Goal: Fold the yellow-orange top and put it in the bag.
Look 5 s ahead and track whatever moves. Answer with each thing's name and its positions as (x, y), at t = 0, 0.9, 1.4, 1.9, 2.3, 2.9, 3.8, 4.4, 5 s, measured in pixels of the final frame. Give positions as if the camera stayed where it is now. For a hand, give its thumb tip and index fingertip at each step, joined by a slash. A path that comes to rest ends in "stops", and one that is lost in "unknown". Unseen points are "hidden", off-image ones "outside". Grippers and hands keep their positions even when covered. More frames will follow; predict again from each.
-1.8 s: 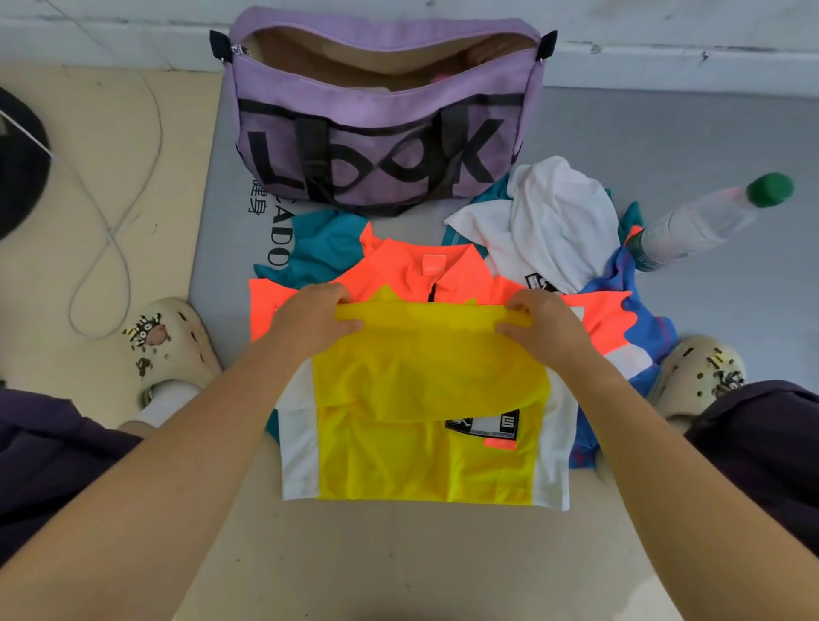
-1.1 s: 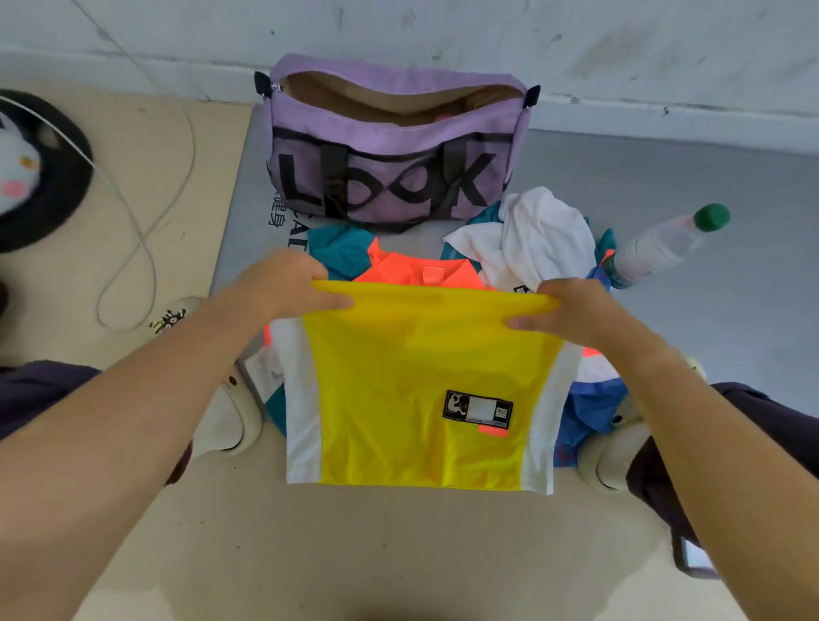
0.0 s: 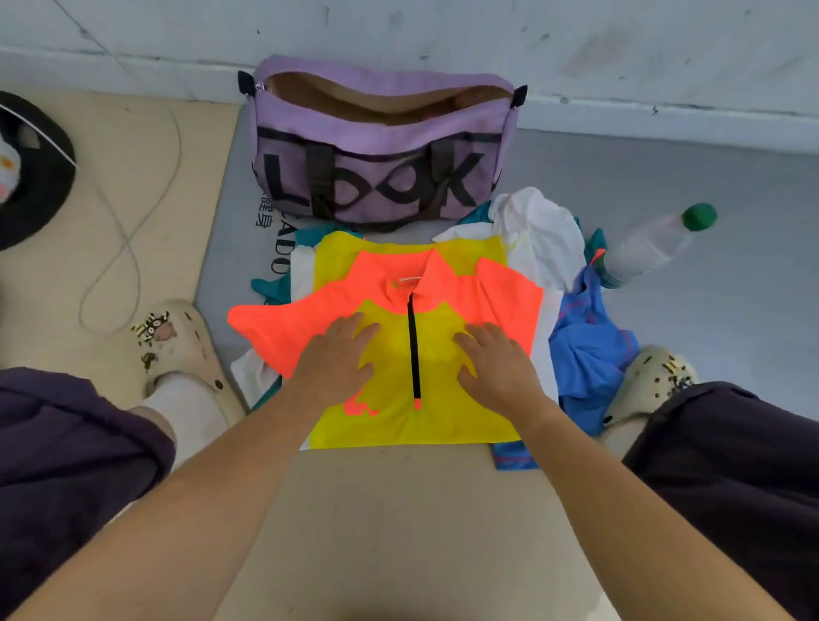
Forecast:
left hand: (372, 361)/(375, 321) (345, 280)/(338, 287) (344, 263)/(338, 265) (439, 368)/(431, 326) (448, 400)/(437, 354) (438, 390)/(430, 348) (442, 380)/(420, 337) (453, 378)/(421, 339) (504, 362)/(485, 349)
right hand: (462, 368)/(457, 337) (478, 282)/(488, 290) (491, 277)/(510, 287) (565, 353)/(570, 360) (541, 410)/(569, 431) (486, 380)/(508, 386) (576, 322)/(602, 329) (582, 327)/(598, 339) (512, 309)/(507, 338)

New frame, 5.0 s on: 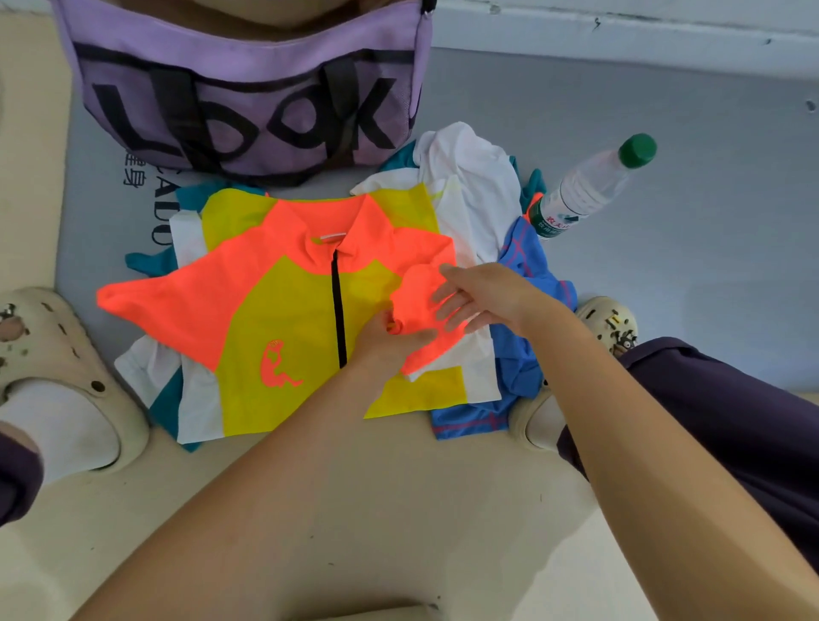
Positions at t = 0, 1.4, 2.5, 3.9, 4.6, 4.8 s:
left hand: (434, 331)/(415, 316) (259, 284)/(249, 272) (249, 285)/(255, 290) (256, 363)/(221, 344) (265, 374)/(272, 412) (350, 396)/(343, 410)
right hand: (437, 271)/(435, 304) (365, 313)/(385, 272) (300, 288)/(316, 313) (344, 322)/(364, 329) (375, 315)/(382, 322) (463, 367)/(477, 373)

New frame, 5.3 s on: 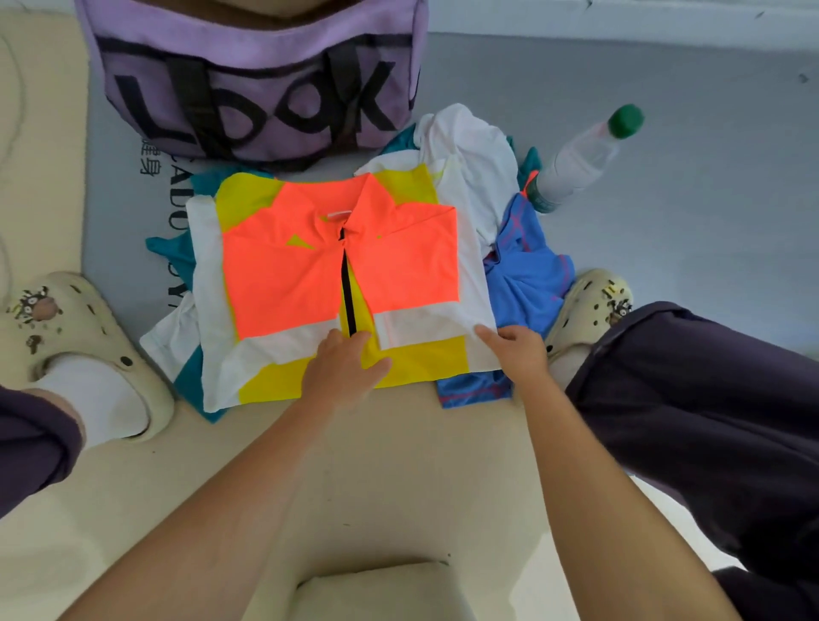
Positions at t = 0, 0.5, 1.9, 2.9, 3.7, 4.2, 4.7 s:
yellow-orange top: (343, 287) (333, 284) (260, 296) (263, 289) (277, 301) (275, 285) (278, 289)
left hand: (386, 359)/(367, 337) (468, 336)/(457, 312) (210, 336)/(212, 349) (213, 326)/(206, 333) (225, 270)/(213, 277) (218, 270)/(211, 291) (225, 281)/(226, 293)
right hand: (475, 326)/(502, 350) (450, 314)/(443, 324) (178, 234)/(199, 233) (309, 303)/(330, 303) (312, 225)/(337, 234) (335, 234)/(355, 246) (325, 271)/(345, 280)

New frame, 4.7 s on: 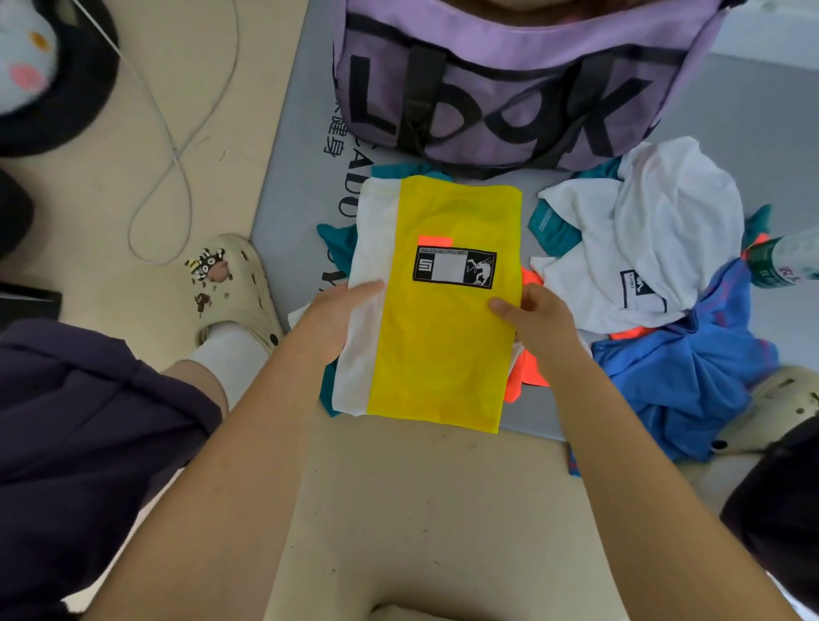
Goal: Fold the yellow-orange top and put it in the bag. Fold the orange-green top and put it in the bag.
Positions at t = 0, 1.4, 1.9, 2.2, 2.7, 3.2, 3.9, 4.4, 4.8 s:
yellow-orange top: (433, 303) (474, 303) (471, 300) (468, 298) (476, 300) (536, 79) (516, 22) (529, 9) (529, 9)
left hand: (385, 284)/(375, 293) (406, 265)/(405, 258) (415, 228)/(410, 217) (416, 281)/(400, 280) (415, 270)/(404, 276) (466, 50)/(450, 69) (459, 25)/(445, 4) (479, 59)/(440, 38) (472, 121)/(456, 129)
right hand: (490, 299)/(506, 311) (556, 287)/(560, 278) (564, 242)/(555, 241) (516, 286)/(536, 288) (535, 286)/(538, 289) (609, 59)/(605, 71) (577, 26)/(576, 41) (573, 83)/(593, 95) (567, 147)/(567, 136)

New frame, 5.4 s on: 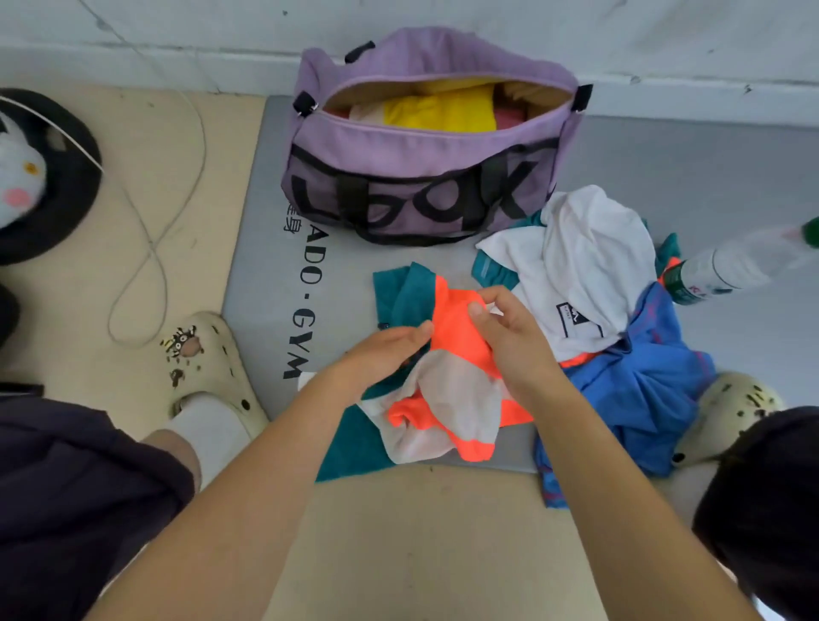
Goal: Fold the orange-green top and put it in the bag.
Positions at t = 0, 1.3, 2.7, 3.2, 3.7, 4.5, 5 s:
orange-green top: (429, 374) outside (545, 570) (529, 557) outside (615, 518) (603, 483)

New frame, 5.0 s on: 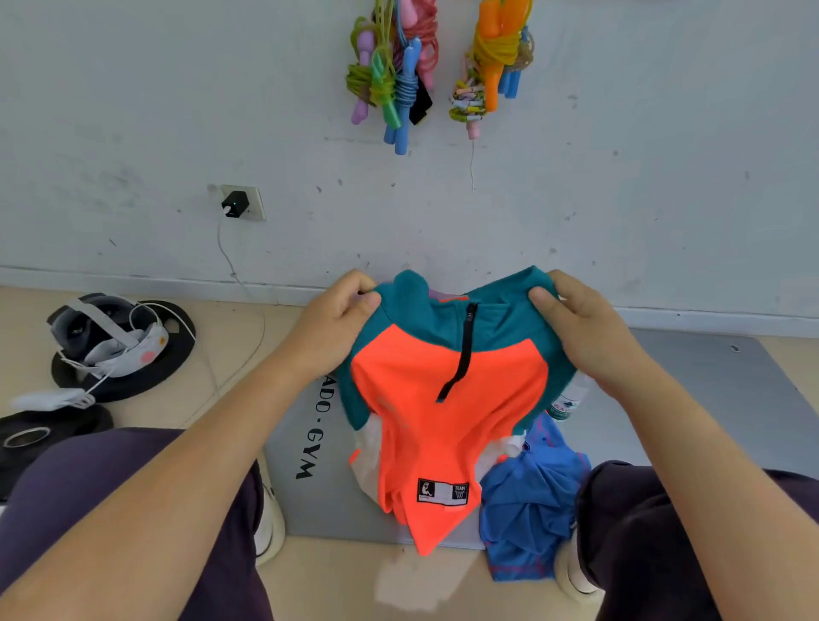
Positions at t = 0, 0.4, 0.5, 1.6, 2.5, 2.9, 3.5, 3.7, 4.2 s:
orange-green top: (442, 397) (430, 431) (433, 412) (420, 399) (461, 407) (429, 536) (426, 496) (429, 514) (431, 506)
left hand: (378, 296)/(377, 311) (391, 378)/(350, 386) (391, 343)/(359, 360) (350, 293)/(339, 305) (360, 232)/(365, 211) (372, 442)/(369, 438) (373, 403)/(365, 374) (386, 469)/(385, 447) (345, 487)/(335, 497)
right hand: (531, 289)/(530, 308) (502, 388)/(504, 387) (509, 344)/(488, 335) (537, 322)/(521, 322) (597, 196)/(569, 256) (476, 439)/(489, 446) (472, 407)/(481, 395) (497, 440)/(507, 436) (494, 472)/(520, 477)

